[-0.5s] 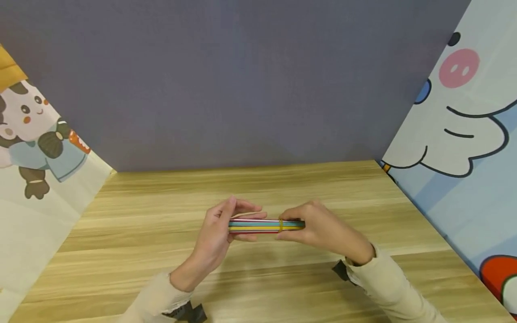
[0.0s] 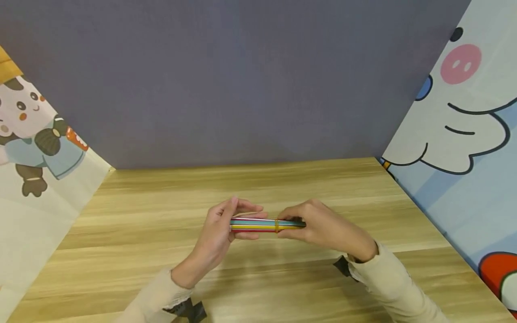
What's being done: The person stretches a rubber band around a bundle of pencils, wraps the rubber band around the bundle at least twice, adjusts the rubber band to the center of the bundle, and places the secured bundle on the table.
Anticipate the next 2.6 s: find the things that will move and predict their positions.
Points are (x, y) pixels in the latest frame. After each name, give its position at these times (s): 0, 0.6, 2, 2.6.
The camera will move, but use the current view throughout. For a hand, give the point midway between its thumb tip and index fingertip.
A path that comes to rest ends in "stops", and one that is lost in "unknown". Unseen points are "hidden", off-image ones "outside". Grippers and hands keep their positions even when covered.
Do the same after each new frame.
left hand: (249, 205) (253, 207) (253, 237) (251, 237)
right hand: (276, 236) (269, 231) (304, 229) (306, 230)

